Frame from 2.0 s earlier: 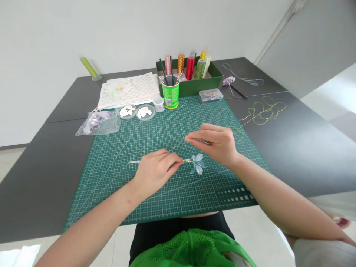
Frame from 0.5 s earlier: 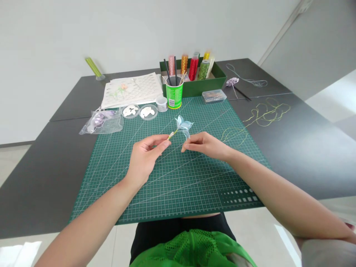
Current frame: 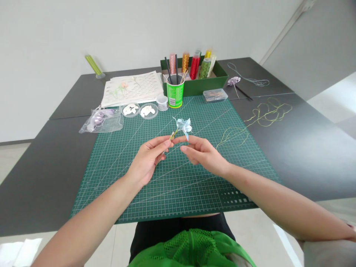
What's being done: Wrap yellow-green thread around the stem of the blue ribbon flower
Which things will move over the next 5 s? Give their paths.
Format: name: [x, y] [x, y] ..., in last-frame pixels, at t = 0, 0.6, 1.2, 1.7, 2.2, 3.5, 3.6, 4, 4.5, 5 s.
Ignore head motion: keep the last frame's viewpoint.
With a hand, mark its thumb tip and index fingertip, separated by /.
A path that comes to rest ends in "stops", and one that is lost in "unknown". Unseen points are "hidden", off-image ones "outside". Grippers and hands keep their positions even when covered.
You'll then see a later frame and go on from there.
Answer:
blue ribbon flower with stem: [181, 128] [199, 163] [203, 168] [204, 170] [199, 156] [184, 134] [184, 133] [182, 130] [185, 131] [189, 128]
yellow-green thread: [265, 115] [270, 115] [267, 115] [266, 116] [265, 116] [270, 114] [271, 114] [273, 114] stops
left hand: [172, 141]/[173, 139] [183, 163]/[188, 166] [185, 170]/[188, 177] [187, 171]/[189, 175] [182, 160]/[184, 160] [179, 147]/[179, 143] [180, 146]/[177, 143] [179, 145]/[174, 145] [178, 144]/[182, 155] [179, 143]/[182, 152]
right hand: [180, 146]/[170, 144] [194, 155]/[186, 153] [187, 141]/[182, 140] [187, 138]/[184, 138] [185, 142]/[187, 146] [176, 146]/[177, 146] [179, 144]/[180, 145] [179, 141]/[179, 144] [180, 142]/[179, 148] [183, 139]/[183, 148]

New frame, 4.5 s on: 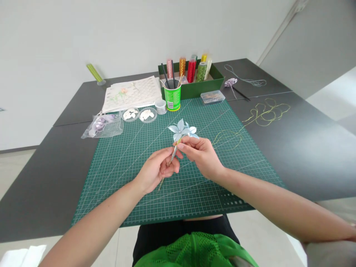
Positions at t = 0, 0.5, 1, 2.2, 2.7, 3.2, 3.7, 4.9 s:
blue ribbon flower with stem: [181, 134] [185, 131] [185, 132] [184, 130] [183, 131] [183, 135] [185, 136] [189, 141]
left hand: [176, 147]/[180, 157] [176, 146]/[180, 154] [176, 146]/[180, 154] [177, 149]/[179, 149] [176, 147]/[180, 157] stops
right hand: [176, 145]/[176, 150] [179, 142]/[180, 151] [178, 143]/[178, 151] [178, 144]/[174, 145] [180, 148]/[177, 154] [180, 147]/[177, 149] [181, 145]/[177, 149] [181, 148]/[185, 158]

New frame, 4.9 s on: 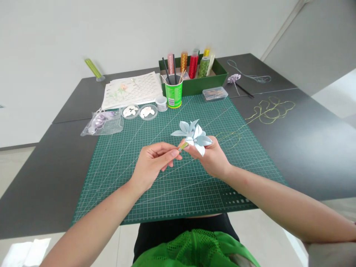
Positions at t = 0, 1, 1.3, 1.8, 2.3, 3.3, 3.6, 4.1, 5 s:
blue ribbon flower with stem: [191, 139] [192, 148] [200, 158] [205, 163] [190, 140] [182, 137] [195, 154] [203, 163] [200, 150]
left hand: [180, 150]/[180, 153] [174, 150]/[176, 150] [181, 158]/[182, 157] [183, 162]/[185, 160] [170, 144]/[171, 144] [167, 143]/[170, 142] [177, 154]/[181, 153] [184, 161]/[184, 161] [177, 153]/[181, 148]
right hand: [182, 146]/[186, 156] [195, 146]/[189, 144] [195, 134]/[190, 131] [190, 131]/[185, 130] [184, 144]/[188, 148] [185, 171]/[175, 168] [192, 147]/[186, 143] [191, 133]/[186, 132] [187, 140]/[185, 143]

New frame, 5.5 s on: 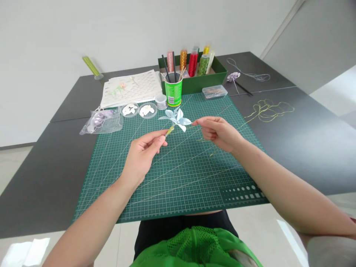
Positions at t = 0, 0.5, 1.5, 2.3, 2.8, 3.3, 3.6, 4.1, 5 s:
blue ribbon flower with stem: [175, 122] [169, 115] [174, 121] [183, 135] [199, 156] [205, 162] [204, 158] [201, 160] [192, 137]
yellow-green thread: [268, 111] [279, 111] [262, 112] [260, 113] [263, 112] stops
left hand: [165, 137]/[169, 131] [161, 134]/[163, 128] [166, 136]/[169, 130] [171, 144]/[176, 143] [180, 156]/[185, 157] [185, 160]/[187, 162] [184, 158]/[186, 157] [182, 161]/[186, 163] [172, 145]/[176, 144]
right hand: [197, 122]/[192, 126] [236, 104]/[234, 104] [176, 143]/[168, 133] [186, 147]/[180, 151] [189, 139]/[186, 144] [187, 134]/[187, 137] [186, 135]/[186, 137] [188, 134]/[187, 136] [183, 140]/[193, 147]

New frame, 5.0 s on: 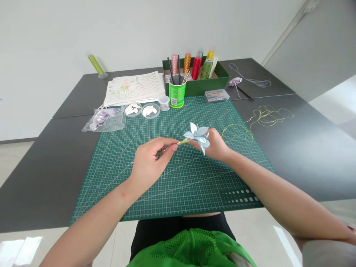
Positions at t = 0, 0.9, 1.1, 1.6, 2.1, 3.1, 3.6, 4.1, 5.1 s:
blue ribbon flower with stem: [195, 138] [190, 142] [198, 159] [202, 161] [201, 159] [179, 125] [179, 127] [200, 160] [200, 147]
left hand: [175, 145]/[179, 144] [176, 149]/[178, 153] [180, 156]/[182, 158] [183, 158]/[185, 159] [183, 158]/[184, 160] [167, 136]/[171, 132] [166, 137]/[170, 135] [184, 158]/[186, 160] [181, 150]/[183, 148]
right hand: [186, 141]/[195, 149] [190, 150]/[183, 151] [190, 148]/[187, 149] [192, 140]/[189, 141] [193, 140]/[190, 141] [185, 149]/[187, 155] [185, 156]/[183, 158] [192, 144]/[189, 147] [191, 140]/[192, 144]

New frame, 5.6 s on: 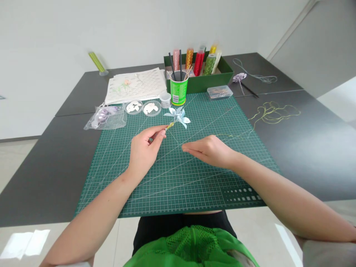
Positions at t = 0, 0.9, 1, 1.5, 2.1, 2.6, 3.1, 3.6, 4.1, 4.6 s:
blue ribbon flower with stem: [176, 119] [203, 157] [203, 157] [204, 158] [196, 138] [141, 96] [139, 95] [170, 113] [176, 119] [176, 120]
yellow-green thread: [273, 113] [277, 113] [277, 113] [276, 114] [275, 114] [275, 113] [263, 114] [282, 115] [286, 115] [279, 116]
left hand: [164, 131]/[168, 127] [184, 155]/[185, 153] [185, 155]/[186, 153] [185, 156]/[186, 154] [177, 144]/[182, 139] [141, 115]/[141, 108] [139, 114]/[138, 108] [162, 127]/[164, 122] [168, 133]/[171, 126] [167, 131]/[170, 127]
right hand: [186, 150]/[183, 153] [193, 137]/[187, 135] [193, 134]/[187, 132] [191, 134]/[186, 133] [187, 139]/[187, 143] [205, 118]/[202, 120] [270, 104]/[270, 101] [236, 107]/[222, 97] [174, 148]/[165, 129] [180, 149]/[174, 147]

